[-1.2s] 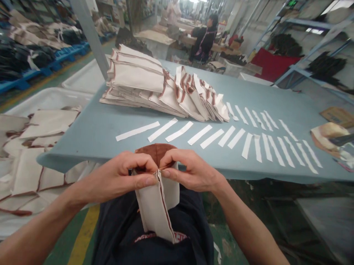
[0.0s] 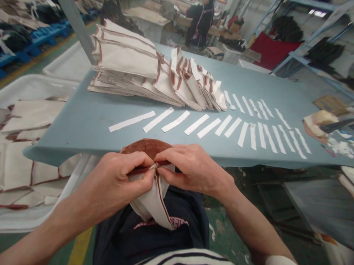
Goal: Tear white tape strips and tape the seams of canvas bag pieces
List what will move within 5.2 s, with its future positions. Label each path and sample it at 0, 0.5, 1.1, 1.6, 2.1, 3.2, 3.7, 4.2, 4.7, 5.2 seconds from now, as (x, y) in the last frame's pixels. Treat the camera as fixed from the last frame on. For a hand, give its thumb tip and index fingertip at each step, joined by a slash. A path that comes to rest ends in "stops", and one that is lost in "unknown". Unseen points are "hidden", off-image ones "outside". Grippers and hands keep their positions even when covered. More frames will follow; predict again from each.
cream canvas bag piece with brown trim: (152, 191) (148, 194) (149, 193) (151, 196) (152, 195) (141, 197) (143, 190) (125, 165) (113, 160) (107, 167)
white tape strip: (132, 121) (132, 121) (132, 121) (132, 121) (132, 121) (132, 121) (132, 121) (132, 121) (124, 124) (109, 101)
left hand: (151, 170)/(151, 180) (150, 172)/(146, 184) (147, 171)/(143, 180) (145, 171)/(140, 181) (144, 172)/(141, 184) (144, 164)/(127, 185) (144, 169)/(129, 183) (118, 159)/(116, 177) (113, 155)/(115, 167) (119, 151)/(124, 156)
right hand: (159, 167)/(156, 168) (157, 173)/(159, 177) (154, 171)/(157, 174) (157, 167)/(155, 172) (159, 174)/(158, 177) (151, 175)/(154, 181) (143, 166)/(149, 168) (150, 118)/(152, 118) (143, 116)/(144, 119) (113, 99)/(130, 111)

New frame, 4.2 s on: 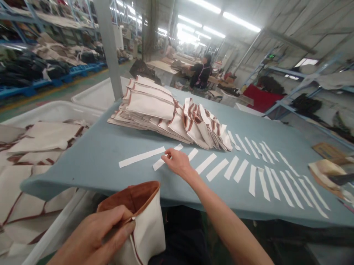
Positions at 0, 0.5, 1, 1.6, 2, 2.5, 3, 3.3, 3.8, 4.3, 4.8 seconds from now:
cream canvas bag piece with brown trim: (141, 225) (125, 212) (121, 228) (151, 258) (161, 260) (158, 264) outside outside outside outside outside
white tape strip: (142, 157) (137, 158) (141, 153) (173, 213) (184, 226) (176, 225) (174, 230) (175, 224) (172, 224) (175, 225) (171, 226)
left hand: (136, 218)/(128, 242) (127, 206)/(124, 221) (137, 205)/(140, 211) (167, 218)/(166, 219) (172, 224)/(166, 243) (169, 223)/(165, 238) (176, 238)/(167, 252) (162, 213)/(158, 219) (176, 233)/(167, 250) (178, 234)/(169, 253) (172, 229)/(170, 237)
right hand: (164, 157)/(165, 155) (157, 152)/(156, 154) (145, 151)/(154, 158) (170, 221)/(175, 224) (204, 236)/(196, 217) (240, 232)/(228, 239) (175, 222)/(172, 204) (203, 236)/(195, 228) (205, 232)/(200, 225) (183, 230)/(180, 233) (180, 226)/(174, 229)

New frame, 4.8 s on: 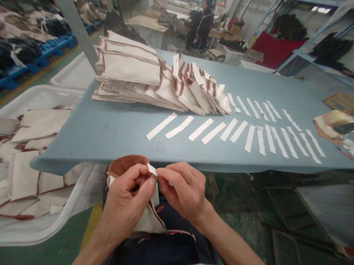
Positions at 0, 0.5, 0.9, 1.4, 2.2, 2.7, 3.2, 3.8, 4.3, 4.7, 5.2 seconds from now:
cream canvas bag piece with brown trim: (144, 210) (142, 215) (143, 213) (132, 213) (147, 186) (144, 191) (144, 186) (143, 185) (147, 190) (148, 191) (155, 207)
white tape strip: (153, 175) (150, 175) (153, 178) (157, 177) (148, 176) (147, 173) (146, 172) (146, 171) (148, 176) (150, 185) (157, 201)
left hand: (155, 178)/(155, 185) (152, 180)/(151, 182) (154, 184)/(154, 191) (135, 192)/(127, 206) (144, 178)/(148, 188) (144, 179)/(153, 186) (144, 179)/(149, 188) (145, 175)/(145, 189) (144, 176)/(144, 194) (143, 182)/(144, 199) (143, 183)/(142, 202)
right hand: (161, 174)/(154, 176) (162, 190)/(150, 180) (153, 182)/(154, 178) (157, 173)/(157, 180) (152, 176)/(158, 187) (150, 168)/(153, 177) (149, 164)/(153, 175) (149, 167)/(152, 177) (149, 171)/(155, 176) (146, 179)/(153, 181) (149, 176)/(155, 184)

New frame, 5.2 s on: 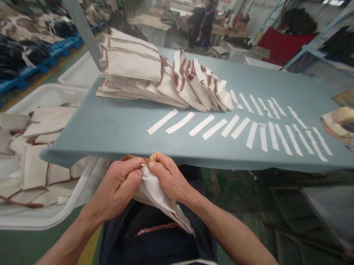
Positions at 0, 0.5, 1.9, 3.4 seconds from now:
cream canvas bag piece with brown trim: (152, 191) (149, 196) (151, 195) (49, 215)
white tape strip: (154, 186) (155, 200) (160, 204) (28, 199)
left hand: (141, 169)/(140, 186) (142, 170)/(147, 180) (148, 180)/(138, 192) outside
right hand: (147, 163)/(153, 171) (142, 176)/(147, 167) (166, 182)/(164, 188) (154, 165)/(154, 167)

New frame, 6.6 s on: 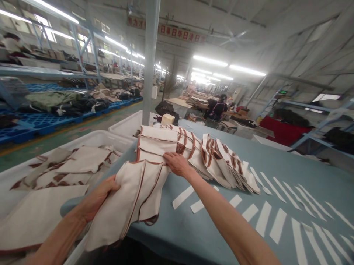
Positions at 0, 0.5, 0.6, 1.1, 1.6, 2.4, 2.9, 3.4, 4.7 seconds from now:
cream canvas bag piece with brown trim: (132, 200) outside outside outside outside outside outside outside outside
left hand: (122, 188)/(125, 181) (86, 263)/(100, 248) (111, 257)/(122, 244) outside outside outside outside outside outside
right hand: (167, 160)/(163, 156) (159, 172)/(157, 170) (162, 190)/(158, 188) (209, 263)/(195, 251) outside outside outside outside outside

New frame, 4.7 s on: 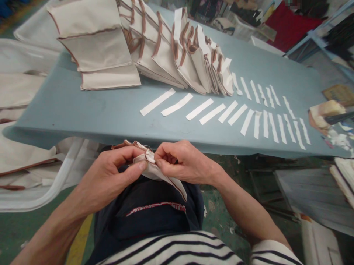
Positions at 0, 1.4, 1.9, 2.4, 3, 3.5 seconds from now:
cream canvas bag piece with brown trim: (153, 166) (141, 162) (143, 170) (136, 168) (134, 166) (132, 168)
left hand: (147, 162)/(150, 169) (148, 161)/(154, 170) (147, 162)/(145, 173) (137, 154)/(139, 166) (141, 161)/(145, 165) (142, 160)/(142, 165)
right hand: (160, 164)/(160, 168) (158, 158)/(158, 164) (148, 163)/(152, 164) (135, 153)/(140, 152) (146, 168)/(147, 166) (140, 172)/(145, 170)

